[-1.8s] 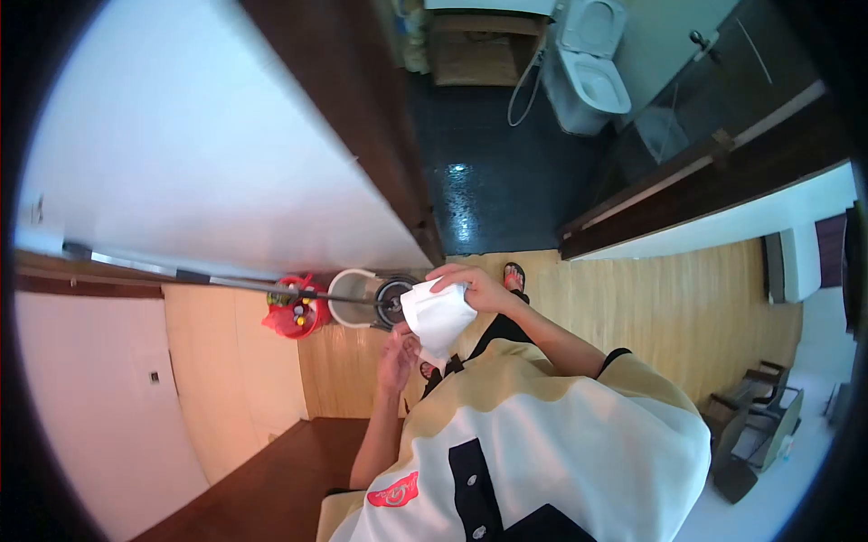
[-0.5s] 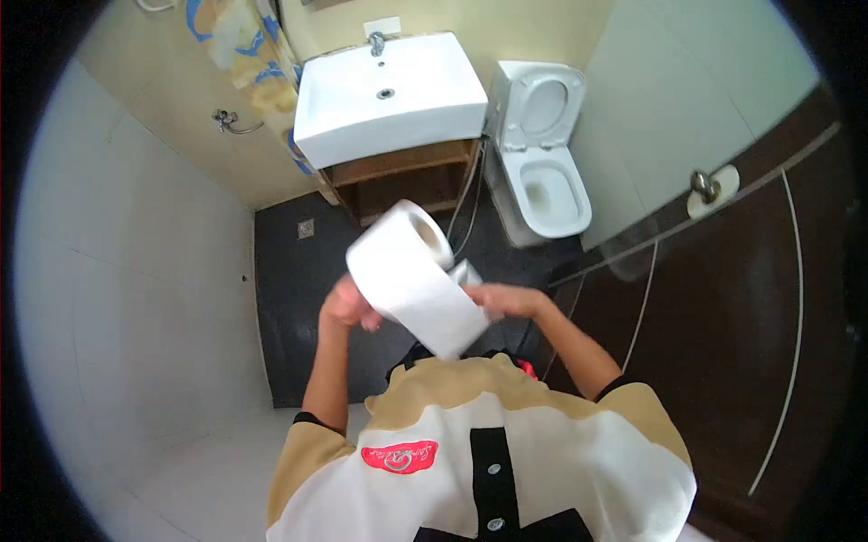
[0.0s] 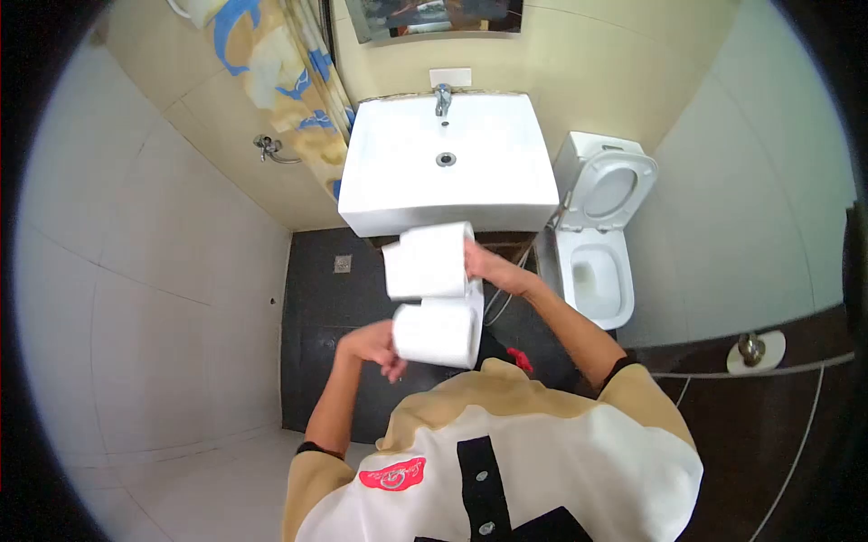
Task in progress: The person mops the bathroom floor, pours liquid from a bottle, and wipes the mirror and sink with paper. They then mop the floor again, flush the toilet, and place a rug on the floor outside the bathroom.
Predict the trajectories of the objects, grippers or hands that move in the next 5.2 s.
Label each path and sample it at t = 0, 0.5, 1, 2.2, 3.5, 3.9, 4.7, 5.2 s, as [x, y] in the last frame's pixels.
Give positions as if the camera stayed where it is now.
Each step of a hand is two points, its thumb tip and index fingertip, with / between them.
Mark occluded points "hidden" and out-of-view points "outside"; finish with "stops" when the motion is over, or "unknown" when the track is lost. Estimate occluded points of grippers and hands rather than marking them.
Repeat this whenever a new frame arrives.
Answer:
white toilet paper roll: [437, 333] [353, 215] [354, 282] [341, 303] [348, 326] [342, 293] [328, 374] [331, 346]
wad of toilet paper: [430, 260] [426, 225] hidden hidden hidden [480, 75] [388, 62] [394, 64]
mirrored cabinet door: [437, 16] [437, 16] [437, 16] [437, 16] [437, 16] [437, 16] [437, 16] outside
left hand: [397, 350]/[412, 341] [330, 224]/[349, 222] [332, 294]/[348, 289] [323, 313]/[341, 312] [340, 339]/[347, 336] [323, 299]/[341, 305] [312, 384]/[329, 380] [316, 353]/[334, 354]
right hand: [465, 268]/[444, 248] [429, 217]/[418, 215] outside outside unknown

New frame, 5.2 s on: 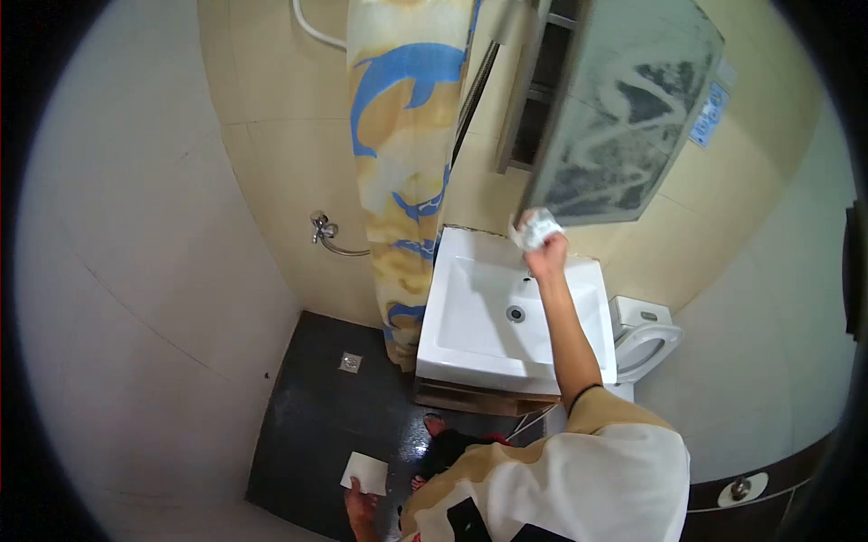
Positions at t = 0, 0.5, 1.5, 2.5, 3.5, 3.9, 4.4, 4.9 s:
white toilet paper roll: [365, 473] [382, 424] [369, 452] [357, 506] [418, 492] [412, 491] outside outside
wad of toilet paper: [534, 229] [565, 277] [476, 290] [524, 314] [444, 276] [448, 345] outside outside
mirrored cabinet door: [624, 111] [704, 175] [580, 173] [580, 173] [580, 173] [580, 173] [580, 173] hidden
left hand: [349, 477]/[364, 479] [366, 432]/[384, 429] [356, 450]/[368, 461] [348, 507]/[361, 514] [409, 495]/[422, 501] [403, 497]/[419, 505] outside outside
right hand: [546, 229]/[540, 214] [593, 265]/[573, 261] [485, 298]/[473, 286] [512, 308]/[519, 302] [453, 286]/[440, 280] [448, 337]/[437, 329] outside outside

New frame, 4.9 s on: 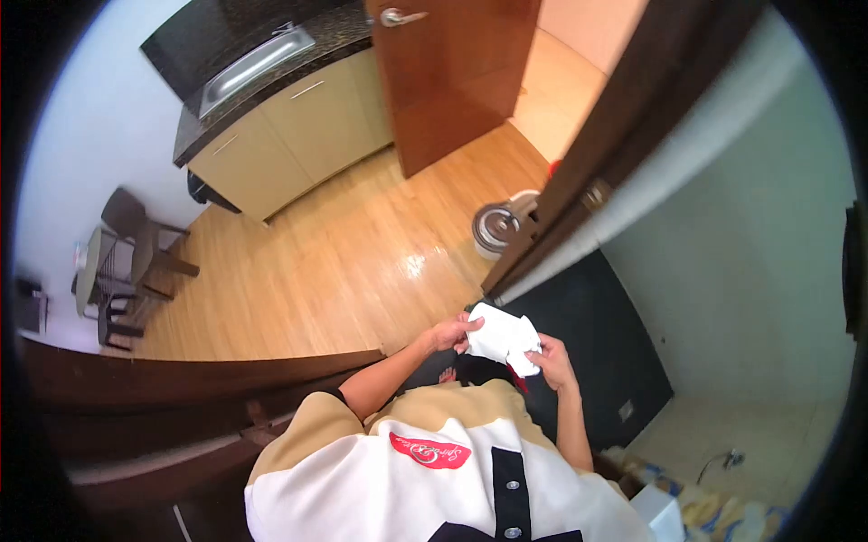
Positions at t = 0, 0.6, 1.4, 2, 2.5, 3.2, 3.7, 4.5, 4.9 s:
white toilet paper roll: [494, 332] [427, 190] [450, 94] [514, 105] [572, 159] [566, 168] stops
wad of toilet paper: [525, 347] [454, 189] hidden hidden hidden hidden hidden hidden hidden
spin mop with metal handle: [510, 220] [510, 220] [510, 220] [510, 220] [510, 220] [510, 220] [519, 193] [348, 228] [393, 276]
left hand: [481, 320]/[484, 335] [413, 178]/[419, 195] [443, 73]/[438, 86] [470, 67]/[473, 74] [444, 58]/[444, 64] [460, 71]/[461, 75] [527, 102]/[532, 108] [373, 240]/[368, 248] [382, 272]/[378, 280]
right hand: [524, 356]/[521, 345] [453, 193]/[448, 179] [461, 94]/[469, 91] [515, 102]/[534, 101] [567, 154]/[582, 153] [566, 166]/[581, 188] [559, 110]/[544, 113] [186, 24]/[180, 36] [294, 204]/[293, 207]

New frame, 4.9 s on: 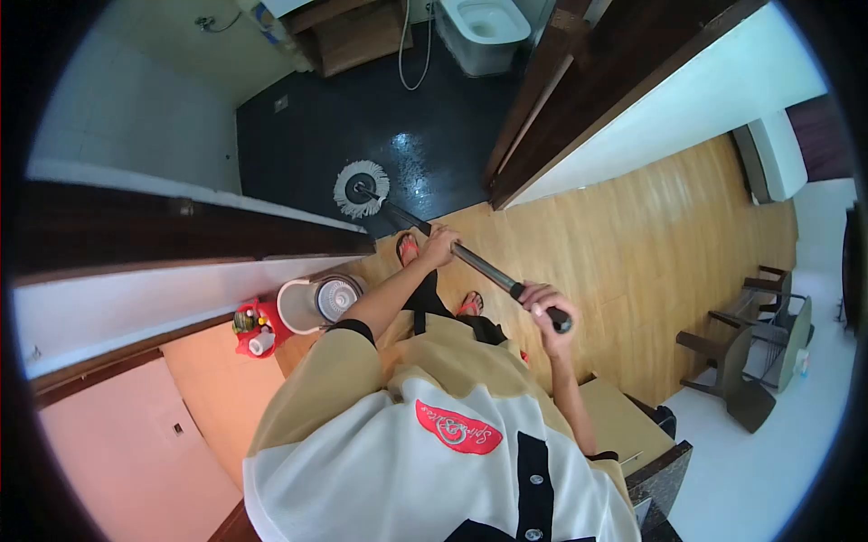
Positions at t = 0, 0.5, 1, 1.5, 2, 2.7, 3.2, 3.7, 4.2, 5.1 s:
spin mop with metal handle: [448, 244] [472, 99] [377, 121] [456, 78] [436, 21] [449, 78] [424, 107] [445, 94] [425, 91] [283, 160]
left hand: [460, 254]/[465, 244] [499, 134]/[494, 127] [387, 154]/[385, 150] [478, 122]/[473, 116] [432, 149]/[421, 126] [460, 113]/[459, 83] [442, 143]/[438, 139] [459, 124]/[458, 116] [453, 131]/[451, 127] [305, 190]/[297, 179]
right hand: [534, 309]/[538, 308] [506, 114]/[504, 121] [433, 121]/[435, 126] [479, 87]/[481, 100] [457, 55]/[453, 51] [481, 124]/[478, 119] [506, 129]/[501, 140] [471, 133]/[464, 137] [521, 99]/[521, 119] [317, 119]/[318, 121]

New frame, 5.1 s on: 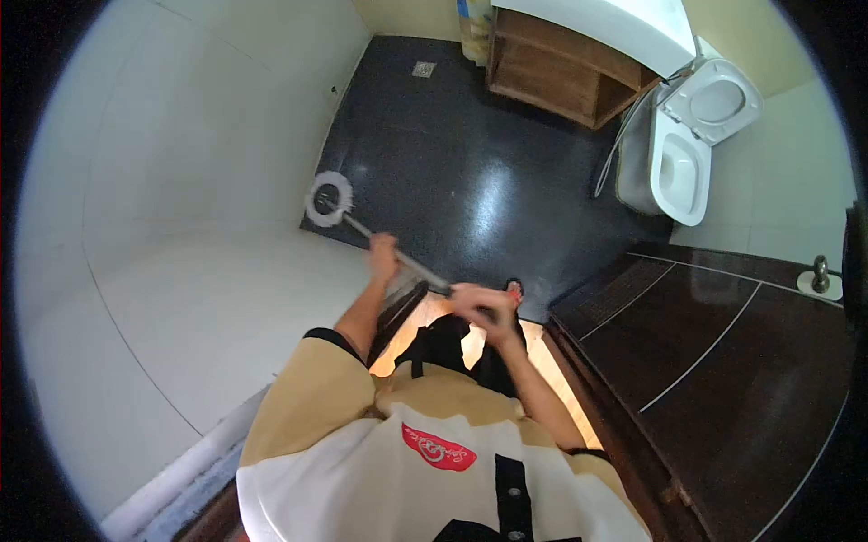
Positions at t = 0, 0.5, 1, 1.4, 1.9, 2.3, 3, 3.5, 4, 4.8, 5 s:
spin mop with metal handle: [393, 253] [569, 230] [457, 180] [508, 191] [518, 64] [435, 45] [467, 16] [510, 79] [510, 227] [427, 44] [409, 24]
left hand: [396, 256]/[394, 239] [559, 226]/[556, 219] [461, 190]/[455, 183] [495, 197]/[491, 198] [534, 102]/[528, 97] [446, 74]/[442, 59] [494, 47]/[481, 35] [538, 102]/[527, 95] [523, 238]/[517, 232] [436, 65]/[437, 55] [431, 41]/[423, 37]
right hand: [465, 311]/[465, 308] [745, 299]/[729, 305] [524, 238]/[525, 241] [654, 188]/[650, 199] [599, 64]/[597, 81] [477, 59]/[476, 63] [470, 3]/[469, 5] [583, 45]/[574, 77] [710, 248]/[700, 282] [466, 45]/[458, 52] [443, 17]/[441, 26]

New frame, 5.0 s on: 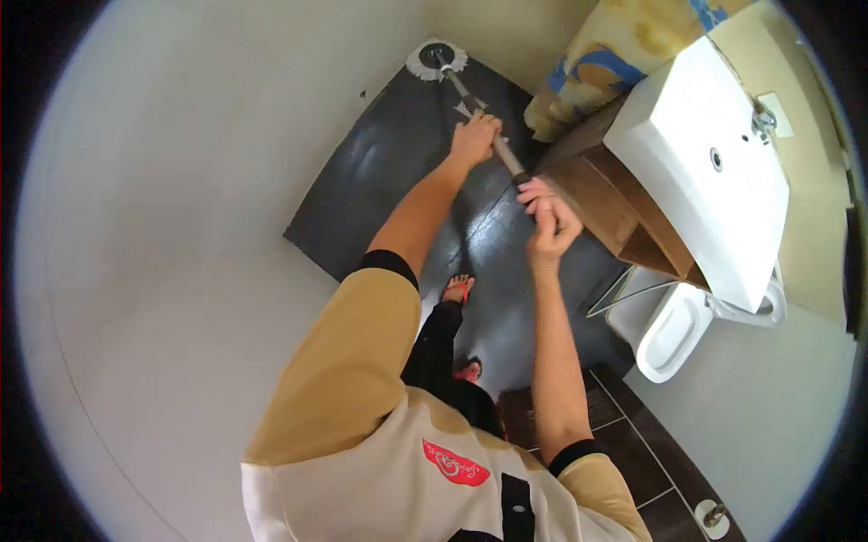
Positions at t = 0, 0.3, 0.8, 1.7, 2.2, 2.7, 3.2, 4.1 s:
spin mop with metal handle: [488, 131] [472, 212] [380, 389] [430, 406] [403, 336] [432, 290] [556, 356] [394, 371]
left hand: [503, 145]/[495, 133] [501, 210]/[483, 202] [400, 358]/[387, 359] [442, 367]/[435, 356] [418, 309]/[407, 295] [446, 272]/[434, 253] [567, 356]/[562, 348] [393, 344]/[391, 335]
right hand: [544, 200]/[533, 208] [577, 310]/[567, 312] [439, 468]/[438, 466] [466, 502]/[466, 503] [435, 444]/[434, 444] [474, 398]/[473, 397] [629, 517]/[624, 511] [467, 448]/[468, 444]

